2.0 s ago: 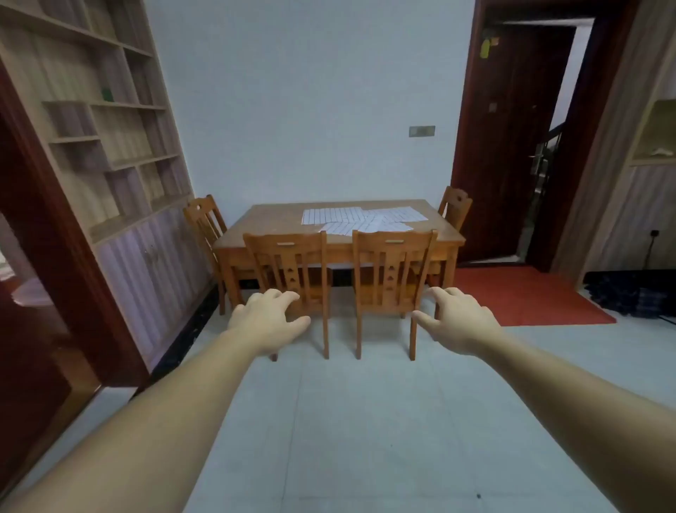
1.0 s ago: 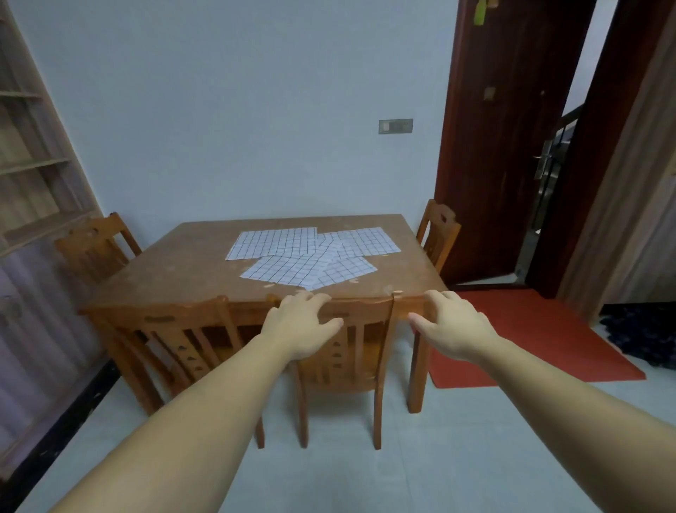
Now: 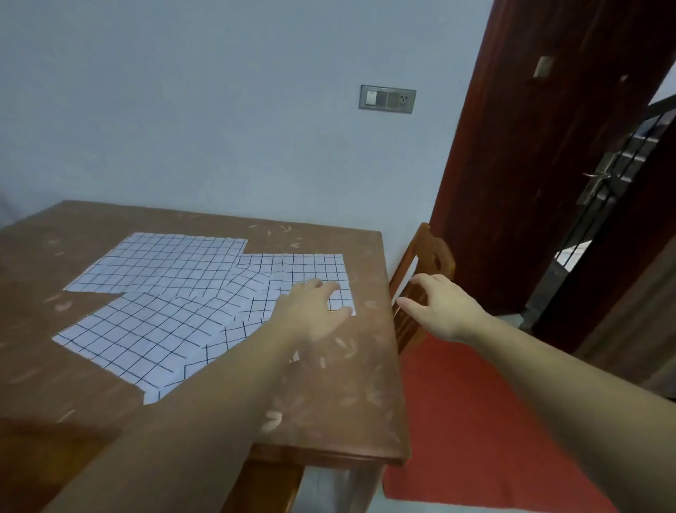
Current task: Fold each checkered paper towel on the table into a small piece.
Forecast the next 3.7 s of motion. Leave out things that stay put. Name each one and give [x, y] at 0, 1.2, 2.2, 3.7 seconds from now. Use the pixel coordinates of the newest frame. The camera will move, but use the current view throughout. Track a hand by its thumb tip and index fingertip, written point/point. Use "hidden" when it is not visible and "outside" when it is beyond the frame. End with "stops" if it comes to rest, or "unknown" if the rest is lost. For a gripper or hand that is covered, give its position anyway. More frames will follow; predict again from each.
white checkered paper towel: [301, 277] [301, 277] [301, 277] [326, 267]
left hand: [349, 305]/[339, 282] [333, 273]/[315, 275] [346, 288]/[328, 291] [373, 269]/[352, 260]
right hand: [396, 295]/[410, 278] [345, 259]/[337, 251] [344, 279]/[326, 273] [365, 248]/[355, 247]

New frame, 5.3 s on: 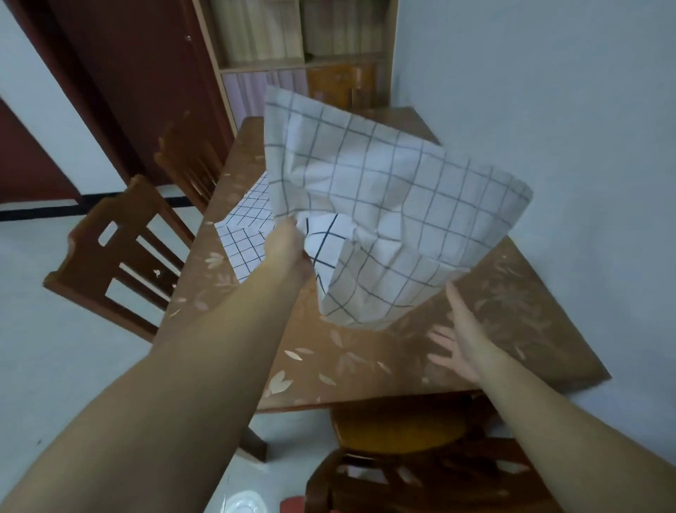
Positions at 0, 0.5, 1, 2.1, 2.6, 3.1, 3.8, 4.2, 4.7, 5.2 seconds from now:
white checkered paper towel: [386, 206] [370, 278] [350, 243] [359, 288] [381, 282] [388, 277] [412, 312] [411, 282] [417, 275] [401, 268]
right hand: [445, 284]/[443, 305] [414, 277]/[426, 277] [356, 266]/[373, 236] [319, 365]/[323, 309] [356, 301]/[344, 305] [428, 279]/[412, 277] [451, 336]/[448, 346] [468, 292]/[465, 295] [490, 245]/[494, 243] [498, 232]/[497, 214]

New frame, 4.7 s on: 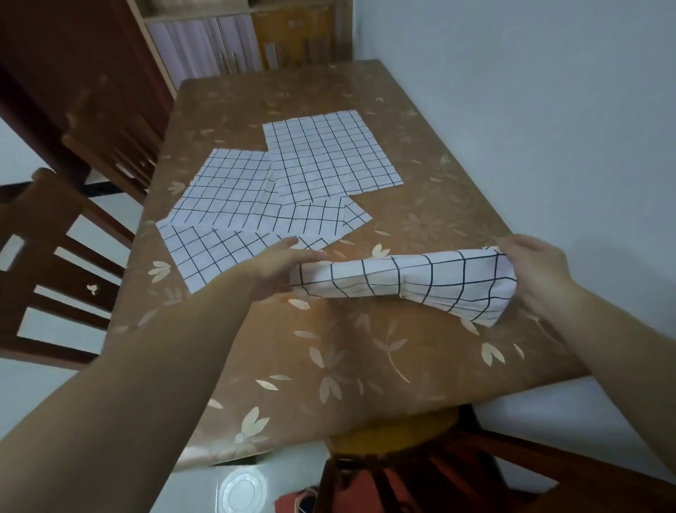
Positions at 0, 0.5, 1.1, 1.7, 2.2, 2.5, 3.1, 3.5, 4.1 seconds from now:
white checkered paper towel: [407, 278] [388, 275] [363, 281] [350, 279] [337, 275] [295, 273] [345, 298] [345, 274] [349, 268]
left hand: [328, 254]/[305, 242] [306, 234]/[268, 203] [281, 243]/[239, 207] [261, 248]/[255, 225] [255, 255]/[250, 257] [274, 229]/[264, 240] [253, 239]/[289, 269] [280, 225]/[284, 239] [278, 232]/[284, 241]
right hand: [493, 240]/[495, 236] [504, 227]/[501, 202] [472, 244]/[469, 225] [448, 212]/[446, 204] [433, 232]/[430, 228] [332, 279]/[350, 274] [382, 236]/[377, 236] [406, 238]/[408, 202] [421, 215]/[420, 208]

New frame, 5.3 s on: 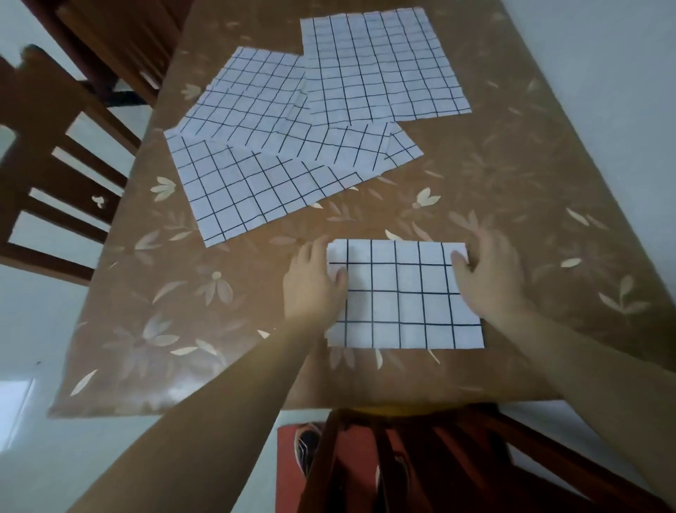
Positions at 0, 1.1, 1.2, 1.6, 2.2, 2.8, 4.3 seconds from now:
white checkered paper towel: [401, 294] [393, 297] [391, 300] [386, 306] [410, 272] [411, 293] [405, 289]
left hand: [342, 264]/[331, 239] [404, 299]/[402, 262] [403, 304]/[401, 265] [399, 316]/[393, 276] [382, 304]/[387, 291] [369, 301]/[358, 286] [384, 288]/[385, 268]
right hand: [456, 253]/[466, 233] [435, 261]/[444, 243] [432, 269]/[441, 262] [427, 278]/[420, 242] [473, 278]/[459, 277] [456, 302]/[474, 325] [456, 284]/[475, 307]

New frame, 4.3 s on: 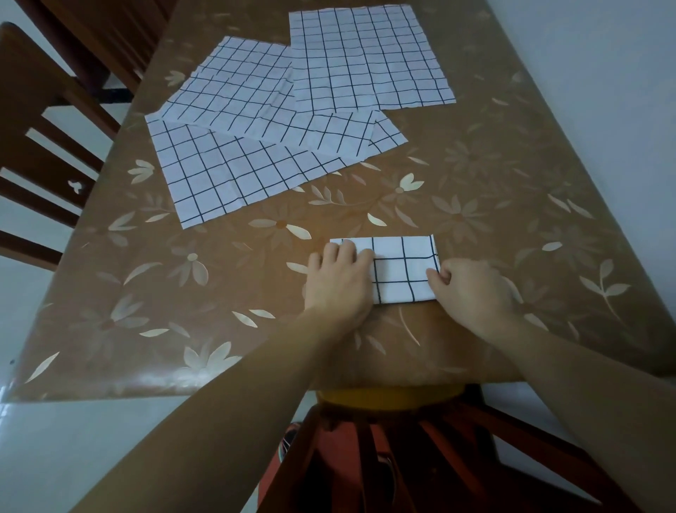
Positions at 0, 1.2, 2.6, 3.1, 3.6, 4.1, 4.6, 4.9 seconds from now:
white checkered paper towel: [386, 270] [393, 267] [424, 307] [416, 304] stops
left hand: [363, 268]/[366, 249] [389, 287]/[364, 240] [388, 315]/[370, 341] [151, 246]/[161, 201] outside [34, 120]/[63, 87] [48, 68]/[88, 47] [27, 43]/[71, 26]
right hand: [437, 264]/[455, 287] [428, 294]/[436, 296] [467, 285]/[470, 300] [282, 237]/[304, 211] [96, 216]/[167, 196] [139, 157]/[192, 150] [92, 104]/[150, 112] [57, 100]/[118, 110]

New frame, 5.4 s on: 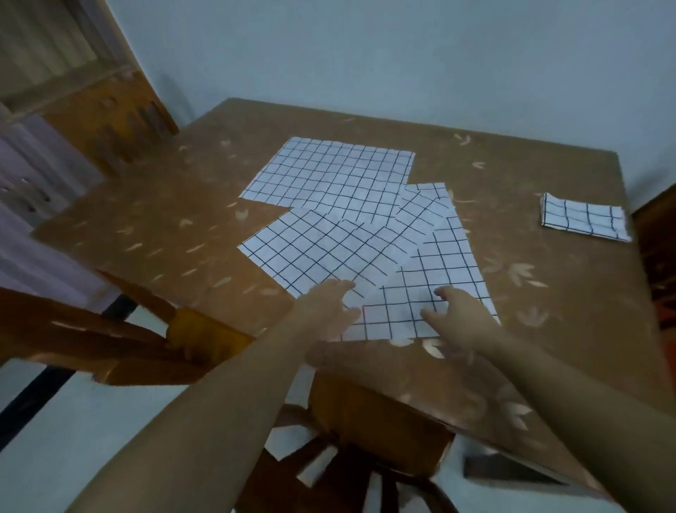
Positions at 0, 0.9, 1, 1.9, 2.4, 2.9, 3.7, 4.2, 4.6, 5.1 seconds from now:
white checkered paper towel: [340, 245] [339, 247] [343, 249] [478, 299] [526, 272] [439, 328] [469, 330] [473, 326] [498, 345] [488, 335]
left hand: [359, 305]/[353, 279] [327, 288]/[326, 291] [336, 288]/[335, 286] [476, 368]/[469, 375] [521, 255]/[515, 258] [365, 328]/[367, 335] [423, 346]/[420, 353] [493, 373]/[477, 337] [427, 345]/[411, 304] [403, 321]/[398, 297]
right hand: [420, 307]/[435, 286] [345, 300]/[350, 289] [357, 296]/[355, 294] [581, 375]/[568, 375] [561, 404]/[506, 433] [488, 390]/[493, 378] [535, 458]/[529, 436] [591, 415]/[586, 431] [594, 410]/[600, 405] [581, 360]/[579, 358]

